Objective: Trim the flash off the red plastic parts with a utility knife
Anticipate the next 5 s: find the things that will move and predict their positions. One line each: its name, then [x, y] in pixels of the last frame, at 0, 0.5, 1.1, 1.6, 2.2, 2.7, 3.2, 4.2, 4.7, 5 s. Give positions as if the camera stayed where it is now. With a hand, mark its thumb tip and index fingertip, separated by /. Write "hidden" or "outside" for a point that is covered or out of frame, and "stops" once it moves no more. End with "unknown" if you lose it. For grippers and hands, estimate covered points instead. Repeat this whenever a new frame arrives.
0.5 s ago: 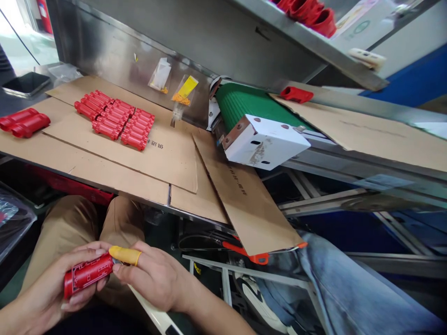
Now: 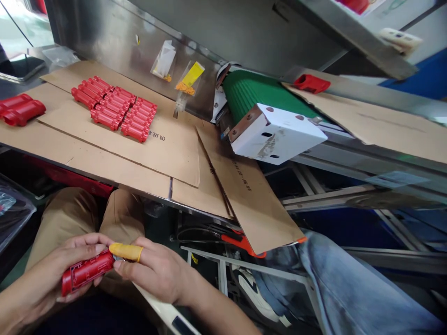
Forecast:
white utility knife: [159, 307] [167, 287] [152, 291] [166, 284] [165, 288] [163, 313] [179, 254] [139, 226] [143, 226] [145, 227]
red plastic tube part: [87, 271] [89, 266] [92, 261] [91, 265] [90, 272] [92, 270] [93, 257] [42, 128] [34, 114] [34, 114]
red plastic tube part: [83, 98] [83, 98] [83, 98] [83, 98] [83, 98] [83, 98] [83, 98] [83, 98] [83, 98] [93, 94]
right hand: [118, 272]/[113, 267] [112, 297]/[108, 288] [117, 260]/[113, 252] [115, 272]/[109, 262] [122, 271]/[115, 262] [121, 270]/[120, 269] [143, 244]/[138, 252] [115, 217]/[110, 228] unknown

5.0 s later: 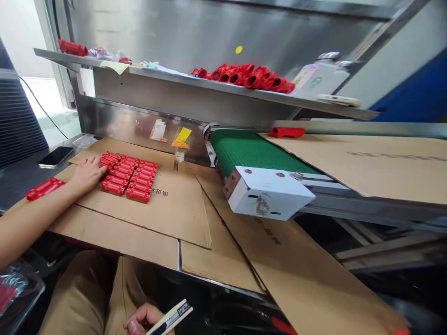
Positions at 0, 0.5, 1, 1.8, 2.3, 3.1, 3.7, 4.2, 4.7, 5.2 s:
white utility knife: [149, 318] [153, 319] outside outside outside outside outside outside outside outside
red plastic tube part: [105, 167] outside outside outside outside outside outside outside outside outside
left hand: [107, 174]/[106, 174] outside/[102, 319] [77, 334]/outside [83, 322]/[85, 300] [80, 324]/[81, 302] [81, 329]/[99, 313] [85, 331]/[100, 316] [85, 334]/[100, 318] [82, 324]/[91, 306] outside/[54, 331]

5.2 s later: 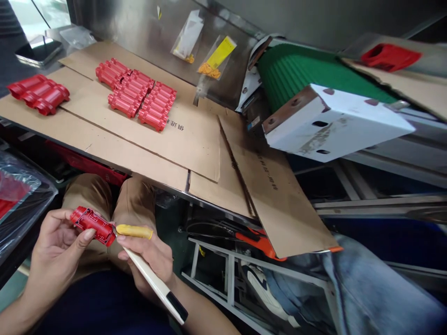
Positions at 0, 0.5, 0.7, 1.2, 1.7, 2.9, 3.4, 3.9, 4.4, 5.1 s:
white utility knife: [153, 280] [155, 280] [156, 281] [150, 296] [156, 236] [148, 285] [149, 280] [178, 237] [159, 243] [155, 281]
red plastic tube part: [94, 226] [94, 226] [93, 226] [93, 227] [99, 227] [101, 235] [103, 235] [107, 238] [92, 243] [86, 230]
left hand: [94, 224]/[80, 217] [93, 225]/[80, 217] [93, 226]/[80, 219] [97, 225]/[81, 215] [100, 228]/[90, 216] [103, 235]/[94, 231] [104, 235]/[98, 232] [104, 232]/[93, 215] [103, 243]/[103, 223] [101, 231]/[93, 221]
right hand: [121, 252]/[116, 240] [121, 254]/[117, 242] [121, 255]/[118, 244] [118, 256]/[112, 247] [134, 253]/[124, 249] [115, 254]/[110, 241] [116, 254]/[110, 242] [151, 236]/[142, 230] [120, 236]/[121, 239] [121, 256]/[113, 243]

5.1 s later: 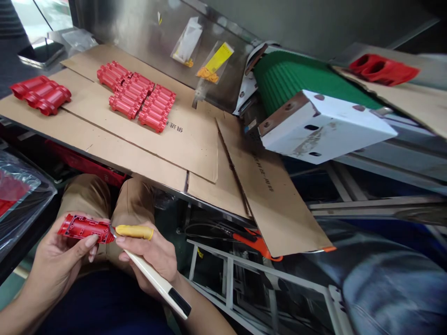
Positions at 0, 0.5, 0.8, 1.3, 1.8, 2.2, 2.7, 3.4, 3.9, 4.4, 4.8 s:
white utility knife: [154, 278] [153, 280] [144, 296] [155, 281] [147, 296] [147, 292] [185, 224] [173, 231] [178, 229] [182, 226] [161, 231]
red plastic tube part: [87, 229] [85, 234] [88, 228] [86, 234] [82, 239] [81, 240] [90, 229] [41, 104] [52, 105] [61, 105] [68, 106]
red plastic tube part: [108, 78] [108, 78] [108, 78] [108, 78] [108, 78] [108, 78] [108, 78] [108, 78] [108, 78] [97, 86] [115, 224]
left hand: [101, 230]/[93, 220] [101, 234]/[86, 223] [98, 229]/[88, 236] [99, 233]/[87, 220] [101, 239]/[87, 227] [101, 239]/[86, 228] [99, 228]/[99, 220] [68, 120]/[44, 109] [103, 82]/[98, 78] [107, 98]/[102, 98] [110, 228]/[107, 223]
right hand: [121, 255]/[114, 241] [118, 254]/[116, 244] [118, 255]/[106, 247] [124, 255]/[120, 234] [120, 259]/[116, 240] [120, 258]/[115, 239] [158, 210]/[152, 204] [153, 217]/[147, 209] unknown

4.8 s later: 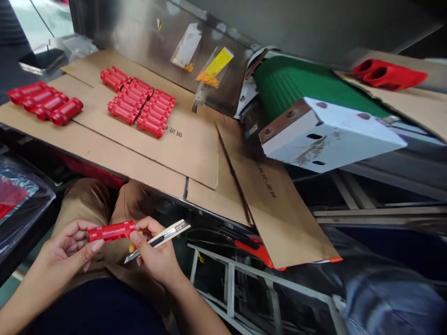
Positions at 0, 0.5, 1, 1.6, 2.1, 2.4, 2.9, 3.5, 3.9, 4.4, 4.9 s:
white utility knife: [159, 240] [152, 260] [146, 278] [152, 278] [144, 294] [143, 294] [145, 297] [151, 295] [159, 252] [146, 234] [144, 285]
red plastic tube part: [112, 232] [106, 232] [103, 239] [92, 230] [93, 232] [94, 233] [92, 235] [87, 244] [89, 247] [92, 237] [78, 243]
left hand: [106, 237]/[104, 231] [98, 237]/[90, 220] [93, 220]/[91, 221] [96, 221]/[86, 213] [91, 223]/[91, 211] [91, 224]/[91, 211] [90, 226]/[93, 211] [92, 228]/[105, 218] [93, 228]/[107, 219] [89, 243]/[102, 222] [95, 240]/[82, 234]
right hand: [126, 230]/[131, 235] [121, 244]/[121, 251] [109, 257]/[108, 263] [124, 254]/[117, 245] [108, 274]/[97, 263] [107, 274]/[96, 265] [106, 279]/[96, 266] [112, 271]/[103, 263] [127, 238]/[120, 236] [109, 233]/[113, 240] [108, 266]/[98, 253]

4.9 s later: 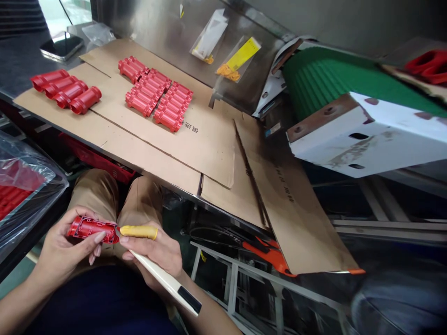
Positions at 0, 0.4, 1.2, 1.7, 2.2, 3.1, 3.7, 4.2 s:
white utility knife: [161, 276] [161, 276] [155, 295] [167, 255] [162, 271] [160, 227] [161, 277] [160, 275]
left hand: [111, 229]/[98, 222] [114, 230]/[100, 224] [100, 222]/[91, 208] [99, 220]/[97, 201] [95, 223]/[93, 198] [107, 224]/[103, 201] [103, 230]/[92, 203] [104, 230]/[87, 209]
right hand: [124, 255]/[117, 242] [122, 253]/[116, 240] [122, 250]/[116, 241] [127, 240]/[125, 232] [125, 250]/[119, 239] [131, 226]/[128, 225] [125, 250]/[121, 237] [122, 249]/[118, 237]

